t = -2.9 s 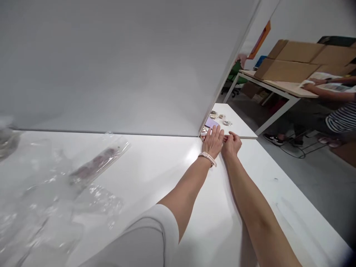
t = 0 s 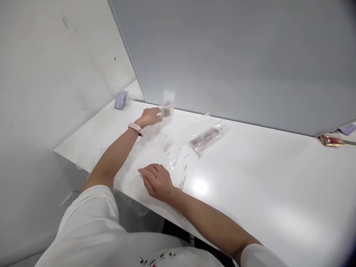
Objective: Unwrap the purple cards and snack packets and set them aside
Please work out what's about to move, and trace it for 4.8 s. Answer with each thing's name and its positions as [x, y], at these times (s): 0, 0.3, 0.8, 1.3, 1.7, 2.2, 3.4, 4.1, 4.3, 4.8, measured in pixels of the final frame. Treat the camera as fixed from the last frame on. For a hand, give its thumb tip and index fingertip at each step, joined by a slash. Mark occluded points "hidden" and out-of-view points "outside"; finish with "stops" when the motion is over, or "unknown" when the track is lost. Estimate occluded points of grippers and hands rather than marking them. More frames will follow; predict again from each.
purple cards: [121, 100] [121, 100] [121, 100] [121, 100] [121, 100] [137, 108] [215, 156] stops
wrapped bundle of gold snack packets: [166, 111] [211, 138] [266, 163] stops
large clear plastic film: [142, 156] [142, 156] [142, 156] [142, 156] [142, 156] [142, 156] [142, 156] [67, 162] [131, 160] [142, 155]
clear plastic card wrap: [121, 100] [121, 100] [121, 100] [121, 100] [128, 104] [136, 108] [215, 156] stops
left hand: [160, 119]/[161, 115] [198, 142]/[206, 134] [170, 147]/[172, 133] [139, 131]/[134, 126] [137, 133]/[134, 126] [135, 131]/[132, 127] [123, 150]/[113, 129] [65, 138]/[66, 142] [132, 152]/[122, 159] [140, 148]/[137, 131]
right hand: [146, 176]/[138, 171] [145, 178]/[141, 179] [176, 132]/[170, 123] [135, 108]/[136, 101] [115, 109]/[117, 98] [138, 113]/[136, 109] [141, 188]/[135, 175] [139, 186]/[135, 176] [145, 174]/[142, 163] [142, 171]/[142, 160]

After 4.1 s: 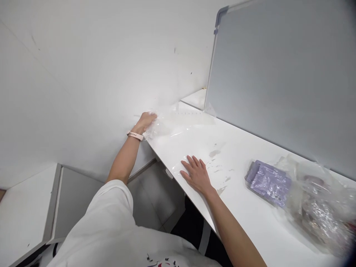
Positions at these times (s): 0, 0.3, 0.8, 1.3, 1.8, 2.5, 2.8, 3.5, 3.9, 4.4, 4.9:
pair of round snack packets: hidden hidden [192, 111] [195, 122] [224, 129] [273, 140] [266, 166] stops
large clear plastic film: [161, 132] [189, 150] [190, 152] [187, 156] [188, 150] [187, 151] [187, 155] [196, 153] [186, 148] [188, 148] [191, 153]
clear plastic snack wrap: hidden hidden [196, 113] [198, 124] [201, 120] [275, 141] [266, 167] stops
left hand: [156, 118]/[155, 120] [191, 143]/[183, 145] [191, 144]/[192, 130] [198, 132]/[192, 137] [197, 127]/[196, 117] [268, 143]/[287, 136] [266, 150]/[266, 146] [224, 108]/[228, 104] [178, 151]/[187, 152] [177, 168]/[183, 156] [178, 164]/[181, 160]
right hand: [183, 171]/[182, 162] [194, 164]/[193, 155] [188, 161]/[190, 153] [189, 161]/[190, 154] [188, 161]/[191, 154] [188, 161]/[191, 156] [188, 161]/[190, 157] [188, 161]/[191, 154] [189, 161]/[190, 157] [196, 158]/[199, 150] [207, 130]/[211, 136]

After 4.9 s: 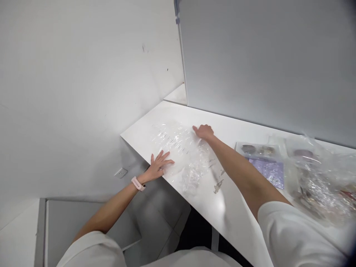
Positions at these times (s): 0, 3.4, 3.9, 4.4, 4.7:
large clear plastic film: [184, 152] [179, 92] [177, 98] stops
left hand: [171, 169]/[174, 163] [151, 143]/[149, 139] [150, 142]/[148, 138] [170, 152]/[165, 144] [237, 170]/[247, 150]
right hand: [193, 126]/[199, 131] [171, 108]/[172, 107] [164, 134]/[161, 134] outside outside

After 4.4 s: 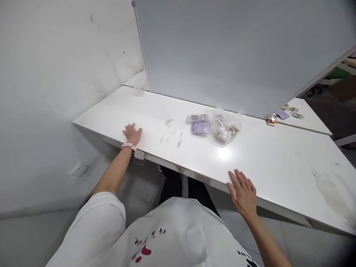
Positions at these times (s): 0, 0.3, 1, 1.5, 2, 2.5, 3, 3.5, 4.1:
pair of round snack packets: [198, 118] [198, 118] [192, 111] [195, 121] [222, 152] [240, 164] [238, 166] [239, 164] [247, 167]
clear plastic snack wrap: [198, 119] [198, 119] [194, 110] [198, 121] [223, 153] [242, 164] [244, 168] [231, 159] [250, 171]
left hand: [141, 130]/[135, 125] [189, 131]/[193, 117] [189, 115]/[193, 108] [191, 123]/[193, 119] [220, 144]/[218, 137] [241, 174]/[239, 150] [219, 153]/[215, 145] [232, 172]/[236, 169] [245, 166]/[240, 163]
right hand: [228, 183]/[228, 171] [229, 184]/[230, 173] [222, 172]/[221, 162] [223, 172]/[222, 162] [249, 167]/[253, 154] [242, 174]/[251, 160] [263, 176]/[272, 171] [252, 171]/[253, 163] [254, 176]/[249, 168]

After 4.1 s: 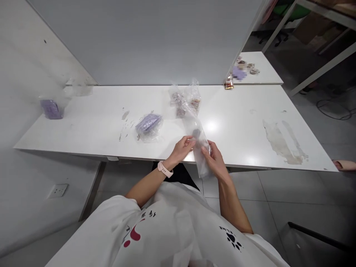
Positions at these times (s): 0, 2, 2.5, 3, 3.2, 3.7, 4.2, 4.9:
pair of round snack packets: [199, 141] [195, 142] [216, 144] [201, 134] [202, 134] [207, 136] [207, 136] [205, 121]
clear plastic snack wrap: [199, 145] [205, 149] [233, 153] [233, 140] [237, 136] stops
left hand: [195, 141]/[194, 138] [184, 126]/[200, 133] [212, 127]/[217, 136] [206, 130]/[204, 127] [204, 133]/[197, 120] [204, 126]/[196, 114] [198, 129]/[198, 116] [198, 147]/[195, 133]
right hand: [202, 148]/[202, 141] [229, 130]/[230, 119] [262, 126]/[272, 115] [277, 122]/[283, 113] [245, 135]/[249, 132] [224, 131]/[226, 137] [184, 147]/[181, 141] [200, 127]/[198, 123]

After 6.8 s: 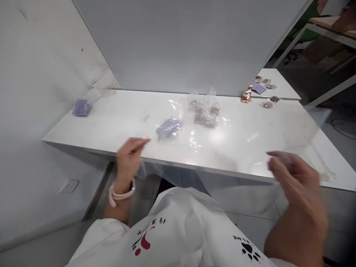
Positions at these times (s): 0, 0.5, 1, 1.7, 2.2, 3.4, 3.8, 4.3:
purple cards: [169, 128] [165, 131] [194, 141] [209, 146] [209, 147] [218, 144] [214, 147] [215, 141]
clear plastic snack wrap: [209, 145] [120, 124] [150, 129] stops
clear plastic card wrap: [170, 131] [166, 133] [194, 144] [210, 148] [219, 146] [213, 148] [209, 160] [205, 160]
left hand: [146, 145]/[151, 140] [96, 124]/[93, 122] [141, 128]/[135, 122] [198, 147]/[198, 138] [209, 155]/[209, 138] [210, 152]/[224, 141] [201, 161]/[206, 167] [191, 158]/[197, 163]
right hand: [267, 158]/[264, 154] [156, 125]/[159, 124] [190, 156]/[188, 138] [227, 141]/[231, 137] [228, 141]/[224, 142] [232, 153]/[228, 156] [220, 165]/[216, 157] [233, 150]/[227, 147]

